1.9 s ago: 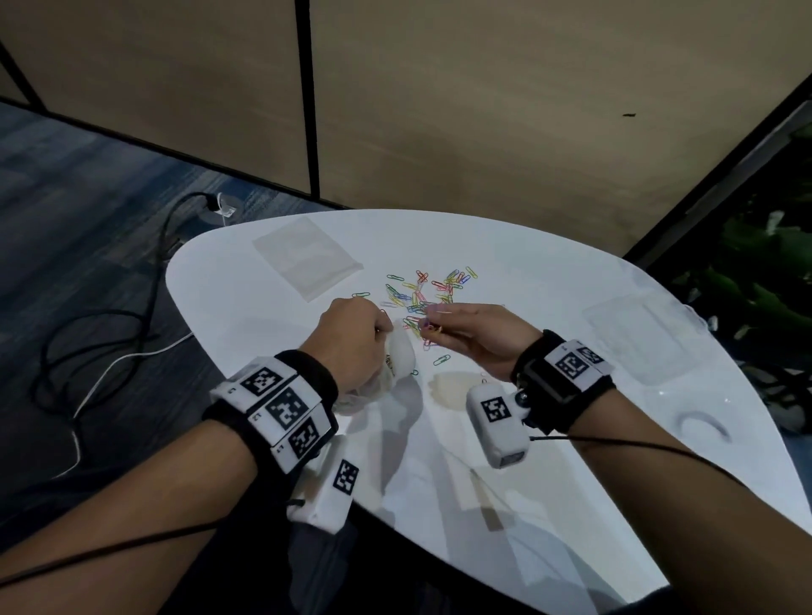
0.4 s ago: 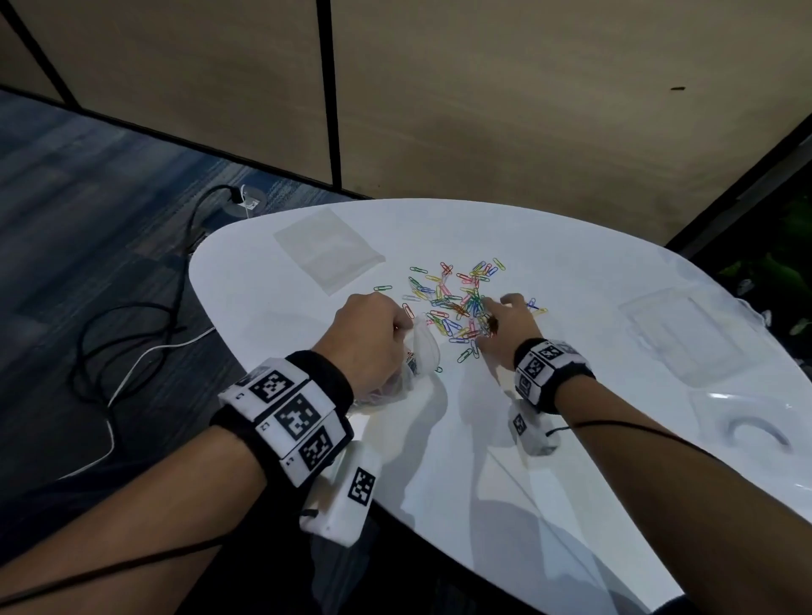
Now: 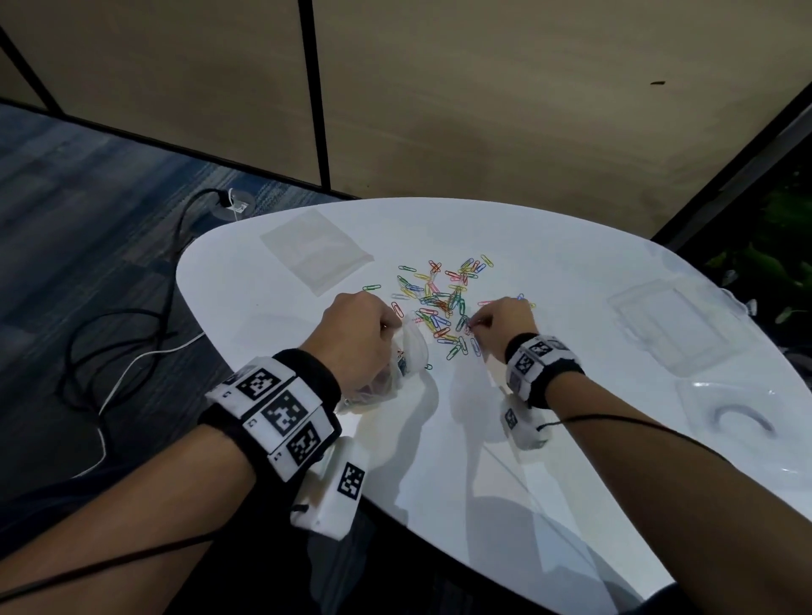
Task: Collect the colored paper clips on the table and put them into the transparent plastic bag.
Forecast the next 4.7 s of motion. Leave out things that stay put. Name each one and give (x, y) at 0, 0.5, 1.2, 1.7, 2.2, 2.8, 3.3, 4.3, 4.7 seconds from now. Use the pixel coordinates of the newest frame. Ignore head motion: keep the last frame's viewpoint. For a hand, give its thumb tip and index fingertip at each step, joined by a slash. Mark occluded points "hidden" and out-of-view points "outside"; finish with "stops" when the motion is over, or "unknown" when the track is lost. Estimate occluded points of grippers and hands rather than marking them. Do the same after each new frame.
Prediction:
transparent plastic bag of paper clips: (393, 365) (392, 368) (378, 360) (381, 363) (383, 360) (373, 356) (356, 358) (360, 361) (366, 369)
bunch of colored paper clips: (441, 304) (442, 291) (430, 307) (430, 307) (434, 308) (430, 316) (430, 316) (425, 314) (423, 285)
left hand: (381, 325)/(399, 329) (382, 322)/(398, 318) (370, 311)/(388, 309) (372, 316)/(392, 316) (369, 316)/(388, 313) (361, 308)/(382, 309) (333, 311)/(357, 314) (349, 316)/(367, 315) (365, 314)/(384, 316)
right hand: (480, 324)/(471, 326) (428, 324)/(419, 323) (503, 311)/(505, 303) (465, 331)/(458, 333) (465, 298)/(457, 296) (421, 301)/(404, 302) (465, 361)/(480, 326) (447, 311)/(444, 308) (385, 335)/(380, 325)

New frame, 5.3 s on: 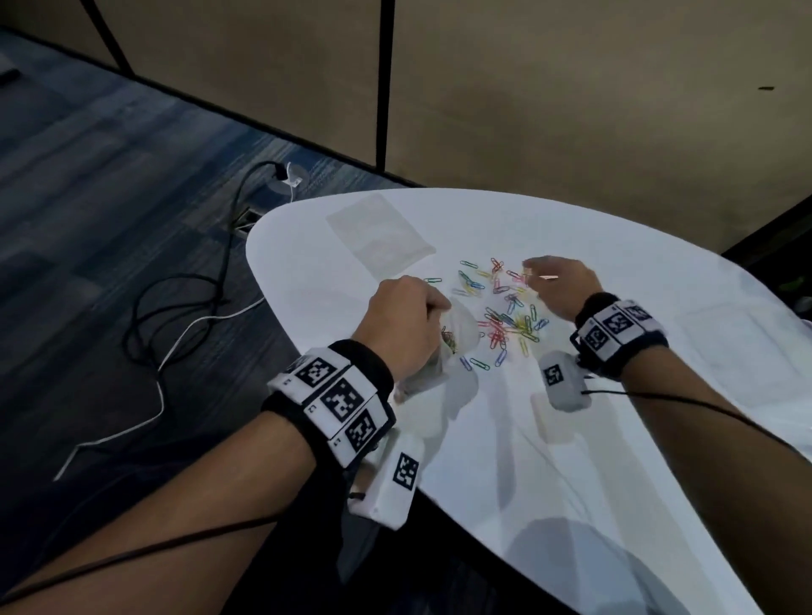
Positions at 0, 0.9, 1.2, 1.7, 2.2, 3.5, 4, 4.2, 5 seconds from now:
transparent plastic bag of paper clips: (438, 351) (436, 351) (441, 353) (423, 338) (399, 328) (399, 342) (393, 332) (394, 335) (413, 340)
bunch of colored paper clips: (497, 317) (500, 318) (504, 330) (493, 323) (493, 323) (493, 323) (493, 323) (513, 316) (514, 356)
left hand: (433, 305)/(450, 305) (429, 307)/(447, 308) (431, 306)/(447, 307) (402, 292)/(419, 290) (387, 287)/(403, 284) (398, 292)/(413, 290) (374, 289)/(394, 289) (377, 292)/(396, 291) (400, 300)/(422, 298)
right hand: (529, 278)/(518, 270) (517, 296)/(512, 295) (495, 296)/(485, 291) (492, 281)/(473, 278) (479, 266)/(479, 247) (424, 308)/(411, 305) (420, 318)/(415, 291) (447, 367)/(444, 324) (528, 311)/(528, 304)

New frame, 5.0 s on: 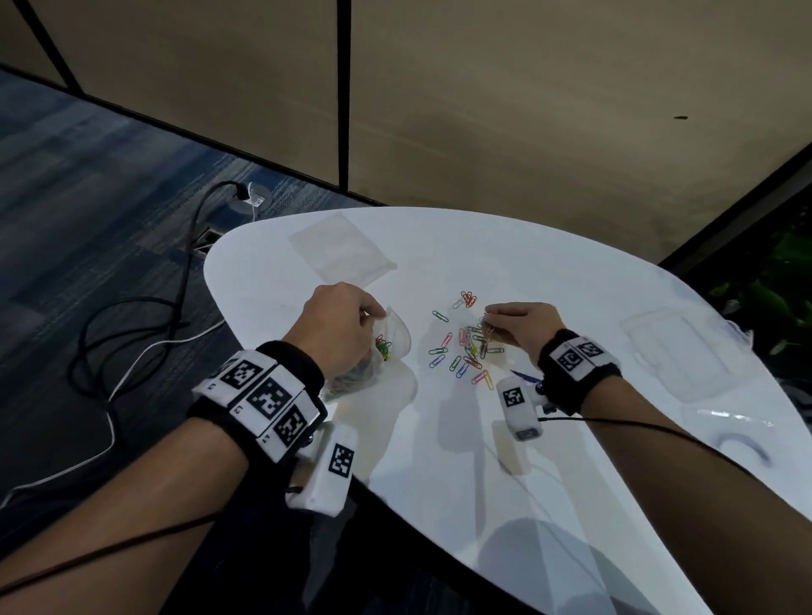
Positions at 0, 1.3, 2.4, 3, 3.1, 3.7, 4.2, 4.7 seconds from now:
transparent plastic bag of paper clips: (374, 354) (393, 368) (384, 357) (390, 365) (385, 370) (380, 358) stops
bunch of colored paper clips: (464, 346) (464, 346) (464, 346) (464, 346) (464, 346) (464, 346) (464, 346) (447, 378)
left hand: (359, 315)/(382, 313) (395, 314)/(409, 314) (372, 316)/(389, 315) (380, 317)/(396, 317) (382, 317)/(399, 320) (366, 313)/(384, 316) (364, 314)/(382, 316) (373, 320)/(390, 321)
right hand: (486, 321)/(486, 315) (431, 337)/(413, 337) (476, 348)/(470, 352) (426, 320)/(424, 314) (404, 341)/(403, 337) (466, 307)/(458, 302) (425, 375)/(418, 339) (469, 410)/(461, 399)

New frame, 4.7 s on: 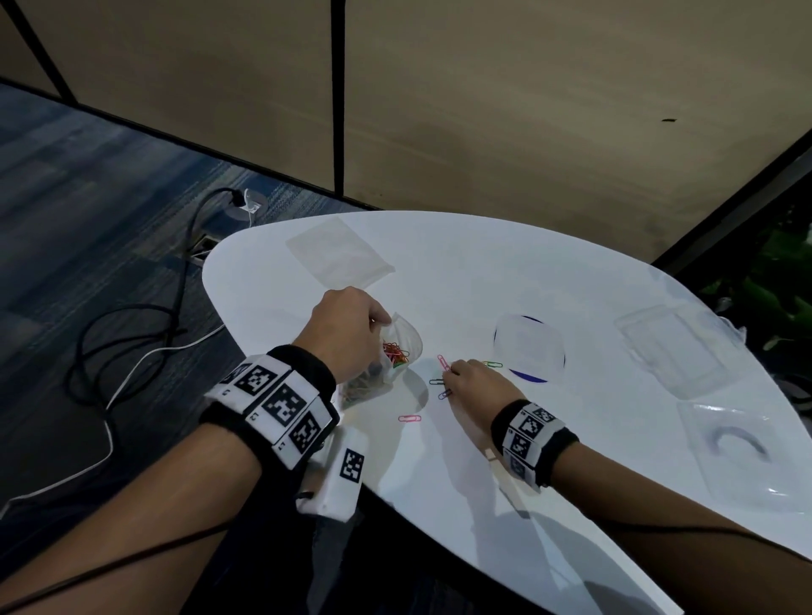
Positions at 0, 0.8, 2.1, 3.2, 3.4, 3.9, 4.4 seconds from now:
transparent plastic bag of paper clips: (383, 361) (387, 368) (395, 362) (392, 376) (396, 364) stops
bunch of colored paper clips: (448, 375) (462, 403) stops
left hand: (373, 321)/(390, 322) (385, 320)/(401, 320) (378, 324)/(395, 324) (392, 325)/(406, 326) (383, 323)/(399, 323) (372, 325)/(389, 321) (378, 330)/(395, 326)
right hand: (469, 410)/(460, 399) (414, 335)/(410, 327) (480, 405)/(470, 399) (409, 340)/(401, 349) (469, 319)/(459, 318) (446, 411)/(437, 365) (457, 404)/(450, 402)

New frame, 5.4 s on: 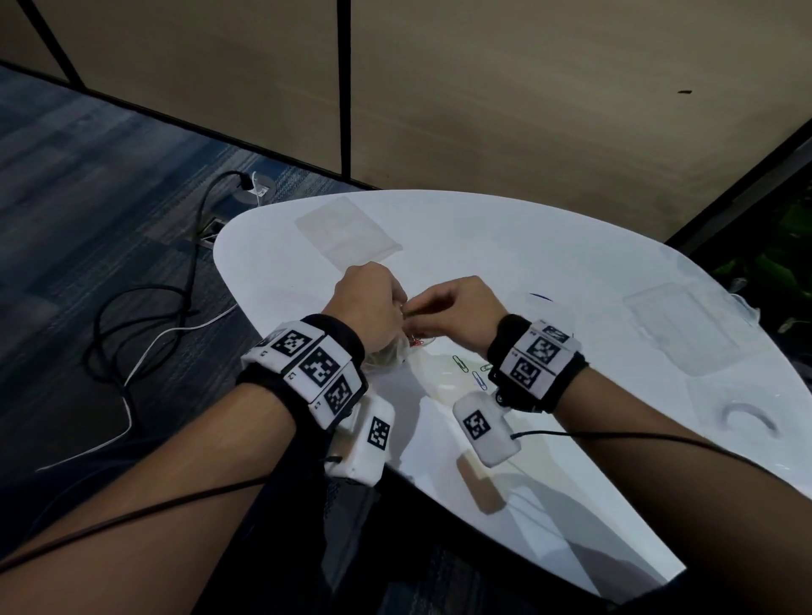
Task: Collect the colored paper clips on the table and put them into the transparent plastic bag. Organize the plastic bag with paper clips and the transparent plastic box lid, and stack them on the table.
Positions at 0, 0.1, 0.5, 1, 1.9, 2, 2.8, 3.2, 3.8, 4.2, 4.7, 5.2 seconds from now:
transparent plastic bag of paper clips: (393, 349) (389, 346) (371, 327) (382, 329) (389, 332) (394, 332) (418, 343) (439, 353) (454, 363) (467, 370) (439, 370) (460, 326)
bunch of colored paper clips: (471, 370) (471, 370) (380, 317) (389, 324) (396, 331) (401, 335) (427, 338) (453, 346) hidden hidden hidden (427, 360)
left hand: (393, 297)/(405, 297) (388, 294)/(400, 294) (354, 288)/(370, 285) (362, 289)/(381, 285) (373, 292)/(392, 290) (377, 294)/(396, 292) (404, 301)/(423, 301) (432, 312)/(446, 311) (456, 309)/(468, 311) (455, 328)/(454, 331) (433, 312)/(434, 328) (402, 286)/(402, 279)
right hand: (407, 328)/(407, 315) (409, 323)/(404, 311) (409, 390)/(390, 365) (498, 408)/(478, 376) (510, 373)/(494, 374) (495, 360)/(488, 355) (525, 382)/(520, 372) (512, 381)/(512, 371) (473, 368)/(472, 363) (465, 316)/(476, 330) (454, 320)/(456, 323) (571, 336)/(574, 320)

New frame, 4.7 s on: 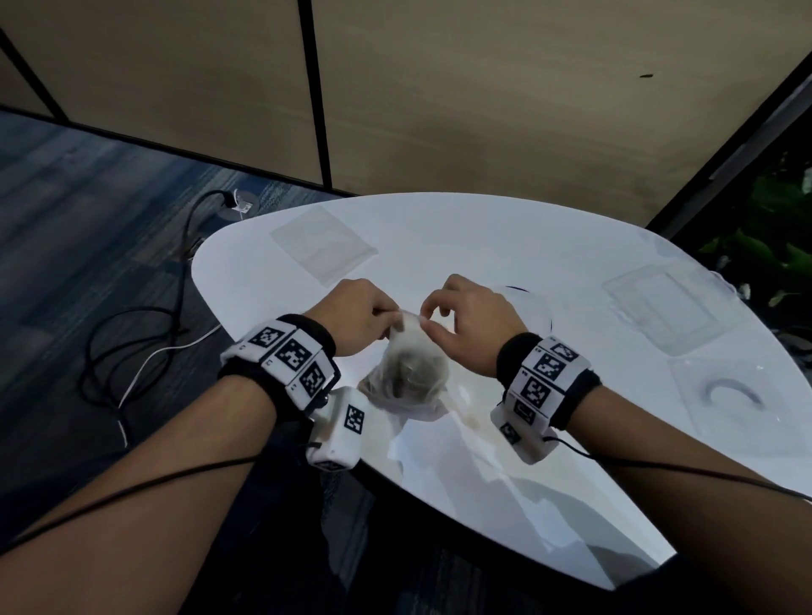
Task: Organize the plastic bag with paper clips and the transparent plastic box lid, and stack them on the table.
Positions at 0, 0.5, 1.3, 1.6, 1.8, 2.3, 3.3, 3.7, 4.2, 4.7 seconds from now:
transparent plastic bag of paper clips: (407, 368) (425, 324) stops
flat empty plastic bag: (324, 245) (324, 245) (474, 229) (569, 318) (552, 328) (539, 334) hidden hidden hidden hidden
shallow transparent plastic box: (666, 308) (666, 308) (589, 318) (520, 368) (513, 368) (513, 368) (513, 368) (513, 368) (524, 382) (526, 372)
transparent box lid with handle: (732, 399) (732, 399) (732, 399) (732, 399) (732, 399) (718, 397) (514, 336) (519, 350) (529, 368) (535, 360)
left hand: (399, 311)/(402, 327) (375, 289)/(376, 282) (443, 244)/(463, 240) (528, 303)/(561, 288) (533, 349)/(532, 356) (511, 335)/(527, 325) (457, 325)/(456, 328) (487, 334)/(462, 348) (494, 349)/(475, 351) (505, 353)/(489, 344)
right hand: (420, 318)/(423, 321) (546, 325)/(549, 310) (563, 356)/(548, 354) (596, 365)/(571, 373) (692, 371)/(672, 368) (688, 398)/(760, 391) (556, 318)/(560, 305) (553, 334)/(576, 330) (569, 369)/(591, 371) (589, 368)/(605, 368)

